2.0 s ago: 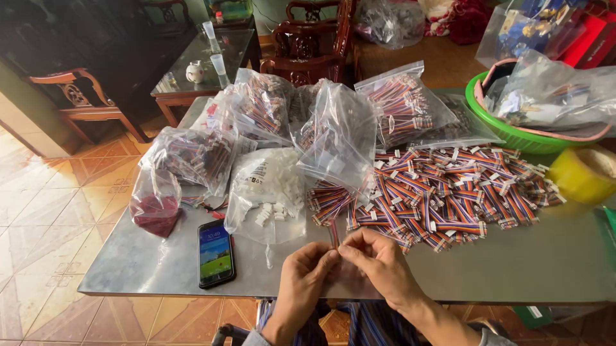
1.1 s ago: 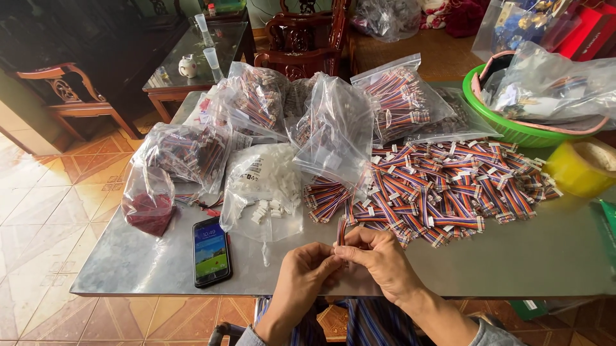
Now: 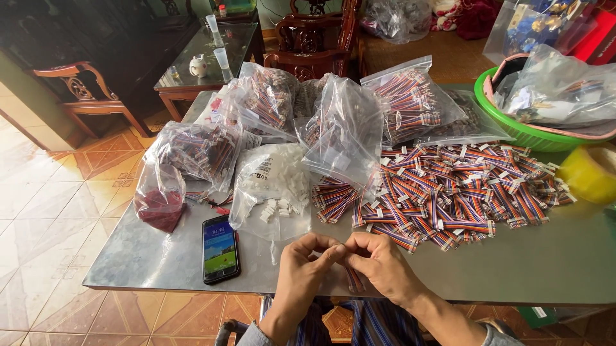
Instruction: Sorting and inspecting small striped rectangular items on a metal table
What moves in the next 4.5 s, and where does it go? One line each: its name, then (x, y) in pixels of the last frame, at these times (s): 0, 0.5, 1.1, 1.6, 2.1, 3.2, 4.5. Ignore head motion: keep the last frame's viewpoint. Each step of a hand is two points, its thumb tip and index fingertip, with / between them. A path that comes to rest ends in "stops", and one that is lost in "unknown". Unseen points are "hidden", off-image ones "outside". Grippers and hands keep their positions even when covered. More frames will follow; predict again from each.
striped ribbon cable: (352, 272) (340, 251) (340, 239) (345, 237) (340, 241) (351, 251) (347, 244)
small white plastic connector: hidden hidden hidden (310, 224) (329, 233) (344, 247) (338, 242)
left hand: (344, 247)/(340, 253) (335, 237)/(337, 242) (283, 221)/(282, 226) (313, 234)/(312, 222) (325, 233)/(331, 225) (338, 248)/(341, 238) (335, 245)/(339, 236)
right hand: (339, 254)/(349, 267) (337, 244)/(340, 255) (338, 239)/(337, 246) (341, 236)/(342, 247) (341, 240)/(339, 244) (350, 245)/(352, 254) (344, 244)/(352, 254)

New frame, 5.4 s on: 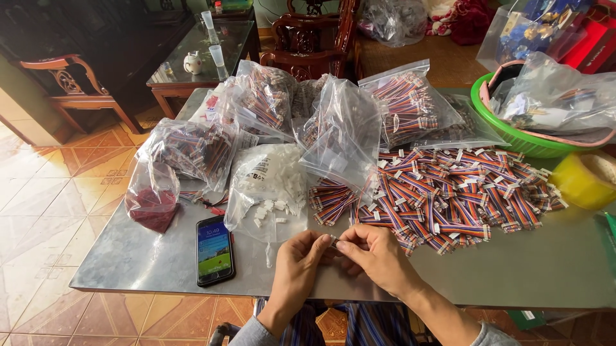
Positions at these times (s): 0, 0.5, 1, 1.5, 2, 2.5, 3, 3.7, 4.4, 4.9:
striped ribbon cable: (340, 245) (342, 248) (341, 243) (399, 202) (408, 192) hidden hidden hidden hidden hidden
striped ribbon cable: hidden hidden hidden hidden hidden (323, 207) (355, 235) (345, 241) (342, 273) (342, 259)
left hand: (330, 237)/(330, 250) (333, 241)/(333, 254) (331, 237)/(333, 253) (327, 220)/(323, 207) (328, 218)/(322, 213) (316, 224)/(311, 210) (339, 260)/(340, 257) (344, 256)/(344, 264) (335, 250)/(333, 256) (336, 247)/(333, 250)
right hand: (337, 244)/(337, 250) (337, 245)/(340, 257) (333, 247)/(338, 258) (399, 206)/(409, 222) (408, 197)/(419, 212) (351, 232)/(352, 214) (340, 237)/(348, 248) (338, 248)/(338, 250) (328, 255)/(336, 267) (335, 255)/(343, 266)

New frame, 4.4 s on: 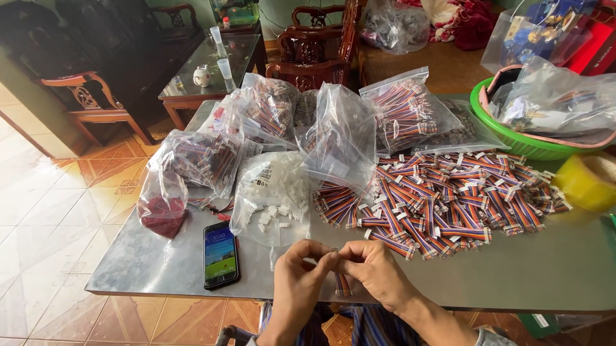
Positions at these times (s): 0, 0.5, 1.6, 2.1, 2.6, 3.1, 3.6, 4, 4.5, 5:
striped ribbon cable: (342, 277) (341, 264) (340, 244) (337, 250) (341, 251) (348, 257) (343, 248) (343, 250) (342, 250) (338, 252)
small white plastic connector: hidden hidden (320, 241) (326, 243) (332, 246) (339, 252) (335, 250) stops
left hand: (335, 255)/(333, 260) (336, 252)/(333, 255) (316, 240)/(323, 236) (322, 242)/(329, 236) (327, 244)/(334, 240) (333, 255)/(338, 244) (331, 252)/(337, 247) (330, 250)/(338, 244) (328, 248)/(335, 241) (329, 243)/(331, 256)
right hand: (328, 260)/(336, 271) (335, 259)/(343, 270) (339, 246)/(337, 250) (337, 250)/(336, 254) (340, 249)/(345, 261) (346, 253)/(347, 261) (342, 250)/(342, 258) (341, 254)/(344, 262) (337, 251)/(339, 259) (336, 251)/(337, 260)

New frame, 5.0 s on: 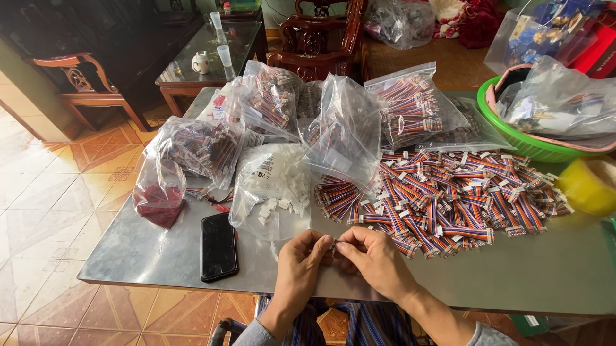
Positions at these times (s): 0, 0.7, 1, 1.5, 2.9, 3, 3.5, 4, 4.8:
striped ribbon cable: (340, 247) (342, 247) (378, 213) hidden hidden hidden hidden hidden hidden
striped ribbon cable: hidden hidden hidden hidden (349, 254) (344, 263) (346, 273) (339, 241) (345, 235)
left hand: (330, 238)/(331, 251) (332, 237)/(332, 252) (339, 231)/(334, 219) (332, 210)/(331, 207) (344, 249)/(339, 232) (337, 243)/(336, 232) (339, 246)/(335, 252) (267, 223)/(275, 211) (316, 230)/(316, 224)
right hand: (337, 245)/(338, 255) (334, 248)/(335, 257) (376, 218)/(382, 217) (345, 241)/(350, 223) (340, 244)/(343, 249) (335, 251)/(338, 258) (332, 259)/(342, 270) (336, 241)/(336, 250) (344, 236)/(349, 247)

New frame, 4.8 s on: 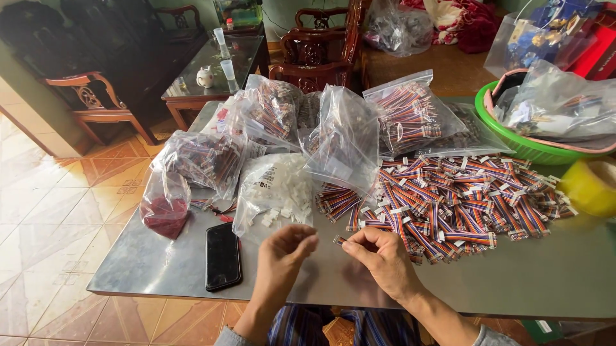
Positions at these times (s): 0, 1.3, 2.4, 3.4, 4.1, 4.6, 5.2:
striped ribbon cable: (346, 243) (345, 252) (349, 262) (346, 254) (343, 253) (342, 252) (376, 219)
left hand: (316, 239)/(317, 233) (330, 245)/(338, 241) (333, 256)/(339, 246) (331, 253)/(338, 246) (331, 245)/(334, 259) (330, 243)/(331, 257) (340, 230)/(334, 215)
right hand: (344, 244)/(349, 255) (343, 250)/(346, 264) (347, 257)/(348, 266) (341, 259)/(346, 267) (338, 251)/(339, 260) (336, 254)/(339, 263) (370, 228)/(374, 208)

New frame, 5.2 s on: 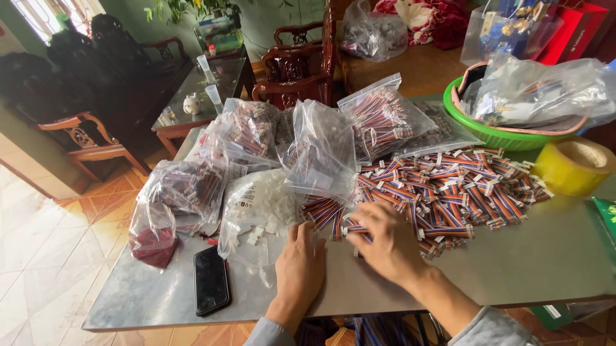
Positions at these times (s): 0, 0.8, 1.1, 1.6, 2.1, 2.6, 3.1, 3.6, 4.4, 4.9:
striped ribbon cable: hidden (313, 224) (317, 238) (309, 246) (327, 260) (333, 267) (326, 290) (330, 292) (322, 260) (322, 264)
left hand: (322, 241)/(315, 227) (296, 227)/(303, 234) (304, 242)/(312, 232) (308, 265)/(297, 247) (327, 278)/(315, 248) (333, 280)/(325, 256) (318, 267)/(316, 272) (322, 268)/(318, 276) (257, 246)/(253, 247) (254, 258)/(258, 245)
right hand: (349, 236)/(351, 216) (339, 251)/(340, 231) (331, 272)/(320, 248) (319, 263)/(324, 246) (321, 262)/(326, 270) (326, 258)/(327, 264) (319, 275)/(317, 283) (322, 277)/(323, 287) (320, 261)/(323, 271) (319, 265)/(324, 274)

